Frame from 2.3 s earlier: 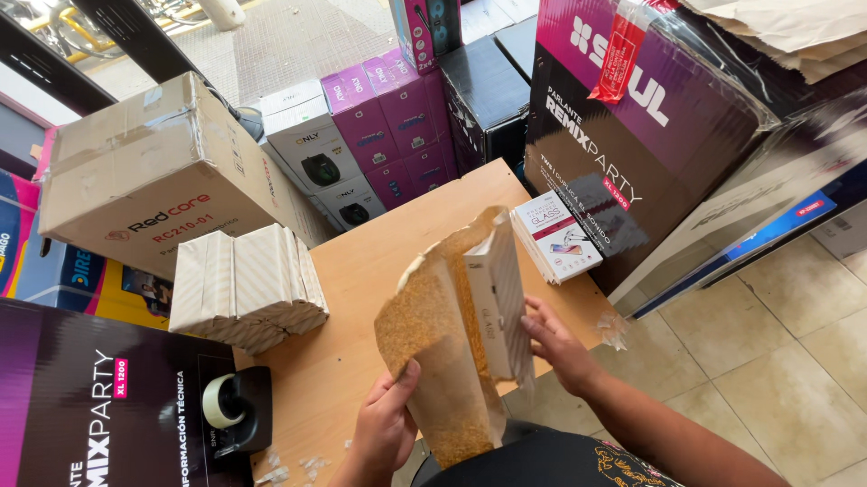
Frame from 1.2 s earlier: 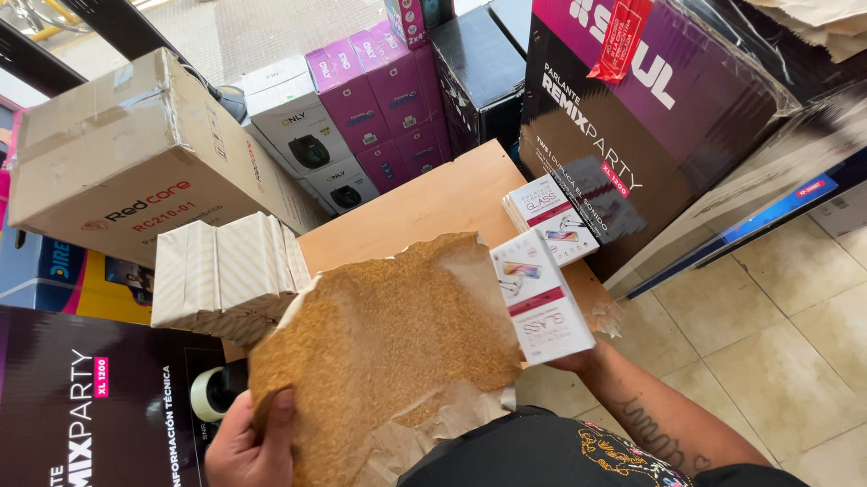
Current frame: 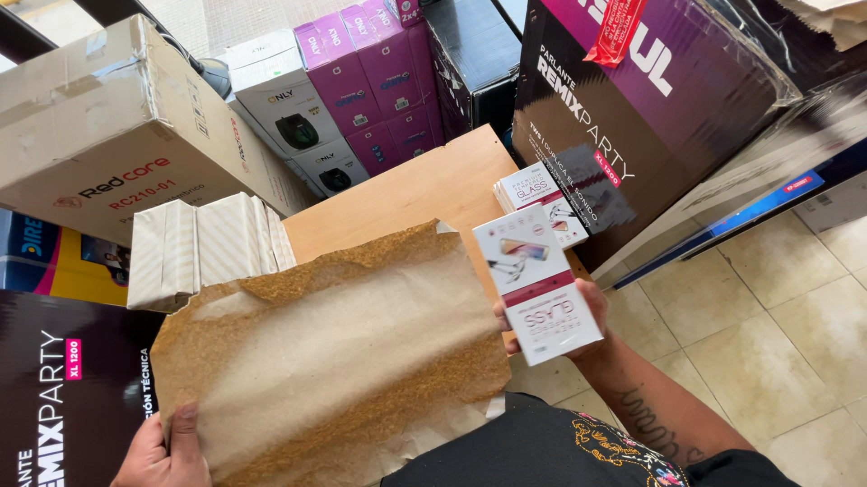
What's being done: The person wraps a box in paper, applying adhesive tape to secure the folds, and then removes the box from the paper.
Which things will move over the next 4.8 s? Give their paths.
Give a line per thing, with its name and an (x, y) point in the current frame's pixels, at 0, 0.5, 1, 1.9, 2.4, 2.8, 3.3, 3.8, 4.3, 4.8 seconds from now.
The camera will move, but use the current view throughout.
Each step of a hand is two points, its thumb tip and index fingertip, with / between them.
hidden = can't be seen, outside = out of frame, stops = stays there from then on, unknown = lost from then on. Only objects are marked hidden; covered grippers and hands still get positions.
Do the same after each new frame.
striped wrapping paper sheet: hidden hidden hidden (346, 298) (396, 327) (439, 362) (434, 363) (439, 350) (444, 369) (444, 337)
white screen protector box: (536, 284) (528, 222) (547, 200) (554, 203) stops
right hand: (593, 275)/(518, 281) (509, 247)/(534, 205) (507, 244)/(514, 213) (452, 295)/(460, 293) (463, 343)/(490, 330) (461, 339)/(453, 348) (455, 347)/(450, 340) (467, 349)/(470, 347) (474, 354)/(475, 352) (500, 280)/(500, 277)

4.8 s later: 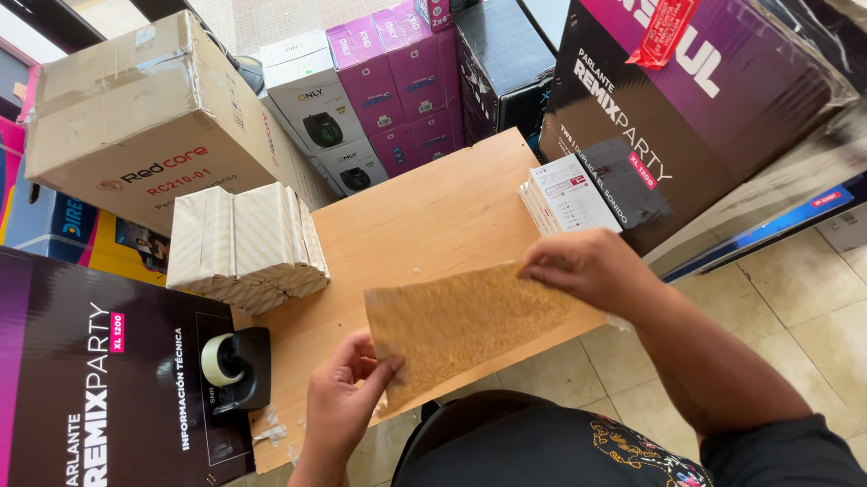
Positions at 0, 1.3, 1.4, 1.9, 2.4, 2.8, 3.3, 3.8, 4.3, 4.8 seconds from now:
striped wrapping paper sheet: (467, 322) (464, 311) (464, 313) (450, 298) (443, 287) (454, 303) (463, 305) (457, 307) (458, 308) (454, 301)
left hand: (405, 365)/(374, 318) (437, 265)/(405, 240) (437, 265)/(404, 240) (466, 323)/(446, 295) (437, 326)/(414, 297) (447, 341)/(425, 307) (450, 340)/(427, 305) (450, 342)/(426, 306) (450, 349)/(427, 314) (436, 363)/(410, 335)
right hand: (525, 269)/(525, 266) (451, 249)/(469, 220) (464, 264)/(483, 234) (480, 283)/(495, 247) (462, 348)/(468, 303) (492, 263)/(501, 226) (477, 214)/(482, 202) (456, 232)/(453, 217) (444, 241)/(464, 204) (471, 249)/(485, 212)

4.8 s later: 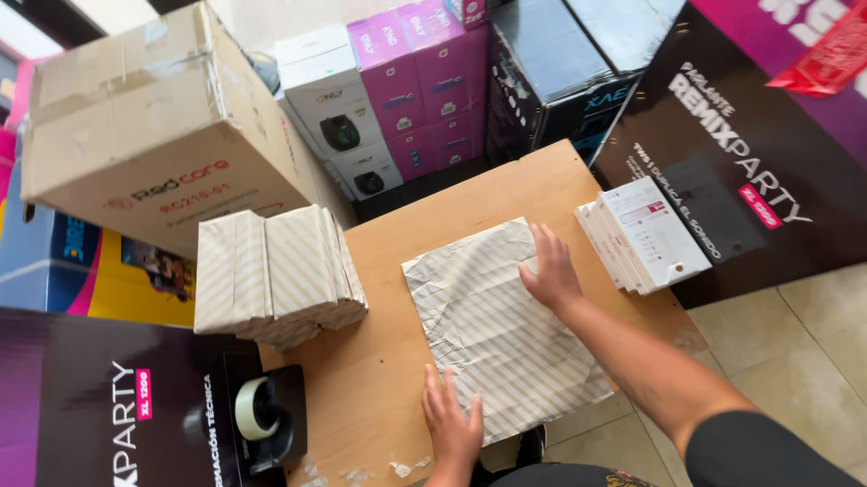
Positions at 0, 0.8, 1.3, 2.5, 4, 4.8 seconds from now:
striped wrapping paper sheet: (501, 329) (534, 285) (576, 235) (478, 316) (491, 312) (491, 313)
left hand: (485, 399)/(455, 367) (454, 294)/(443, 280) (461, 203)/(433, 221) (445, 414)/(448, 410) (544, 432)/(535, 382) (546, 426)/(536, 380)
right hand: (517, 270)/(532, 230) (617, 276)/(633, 269) (706, 185)/(738, 162) (572, 358)/(569, 356) (565, 370)/(567, 364) (590, 393)/(582, 375)

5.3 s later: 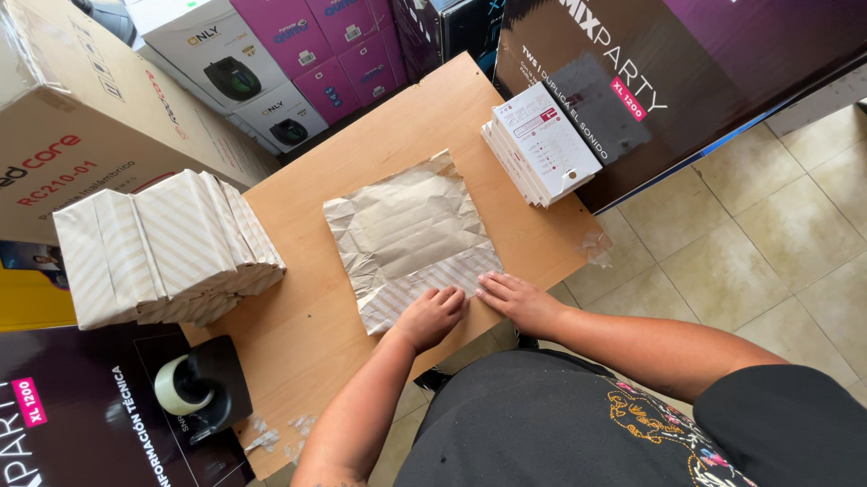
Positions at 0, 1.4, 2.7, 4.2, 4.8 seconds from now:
striped wrapping paper sheet: (413, 243) (409, 247) (454, 253) outside outside
left hand: (460, 311)/(462, 305) (388, 354)/(390, 327) (448, 364)/(422, 333) (418, 324)/(413, 315) (420, 329)/(415, 325)
right hand: (506, 306)/(480, 293) (413, 327)/(393, 325) (525, 331)/(503, 304) outside outside

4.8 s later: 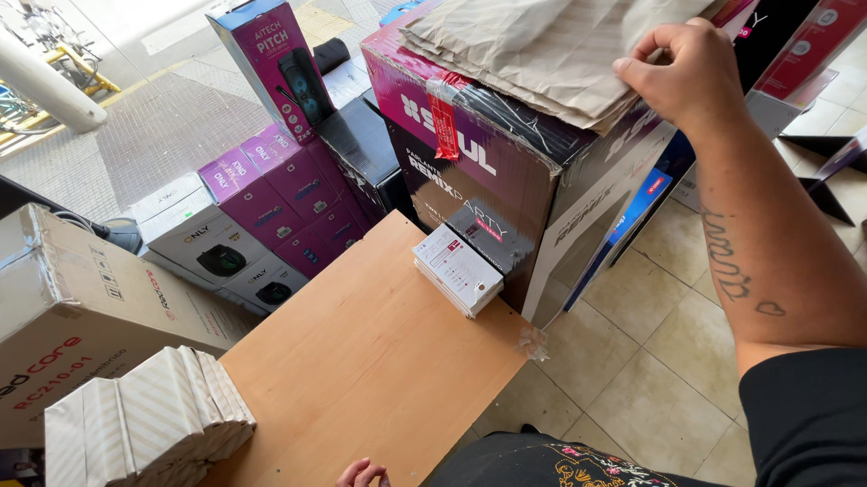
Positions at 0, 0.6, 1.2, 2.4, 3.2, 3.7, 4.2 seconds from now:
striped wrapping paper sheet: (555, 41) (434, 92) hidden hidden hidden hidden hidden
box wrapped in striped paper: (160, 409) (160, 409) (152, 397) (306, 486) (447, 391) (483, 416) (444, 477)
left hand: (392, 467)/(386, 462) outside outside outside (360, 401)/(359, 384) (404, 455)/(393, 462) outside
right hand: (627, 63)/(636, 63) (360, 343)/(414, 347) (134, 470)/(103, 441) (316, 475)/(318, 417) (391, 397)/(351, 358) (427, 442)/(381, 405) outside/(346, 459)

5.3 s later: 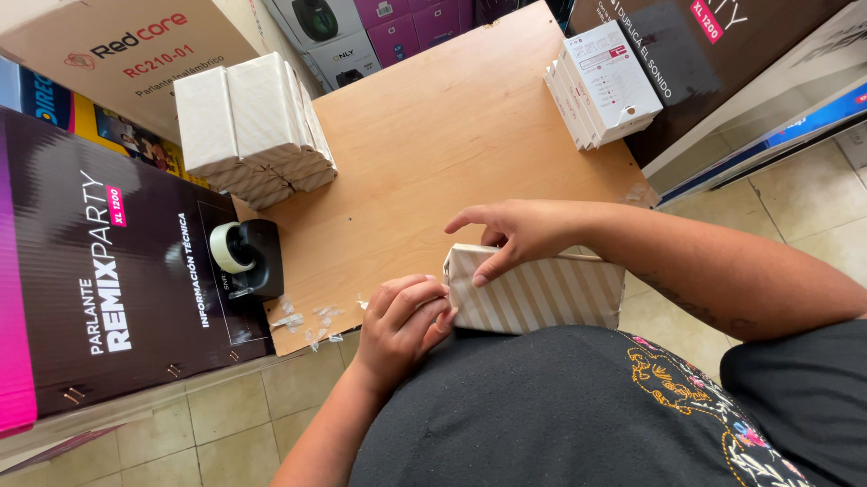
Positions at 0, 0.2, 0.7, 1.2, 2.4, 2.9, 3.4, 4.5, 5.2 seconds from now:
box wrapped in striped paper: (535, 291) (538, 292) (542, 295) (542, 306) (549, 272) (554, 268) (547, 268) stops
left hand: (459, 301)/(454, 304) (460, 316)/(452, 318) (454, 301)/(439, 250) (463, 338)/(440, 306) (375, 261)/(368, 247) (342, 307)/(319, 302) (354, 331)/(341, 323) (357, 330)/(331, 320) (369, 321)/(355, 310)
right hand: (478, 279)/(453, 239) (483, 277)/(459, 236) (484, 280)/(461, 238) (489, 297)/(457, 261) (535, 275)/(497, 236) (538, 266)/(506, 224) (528, 264)/(498, 228) stops

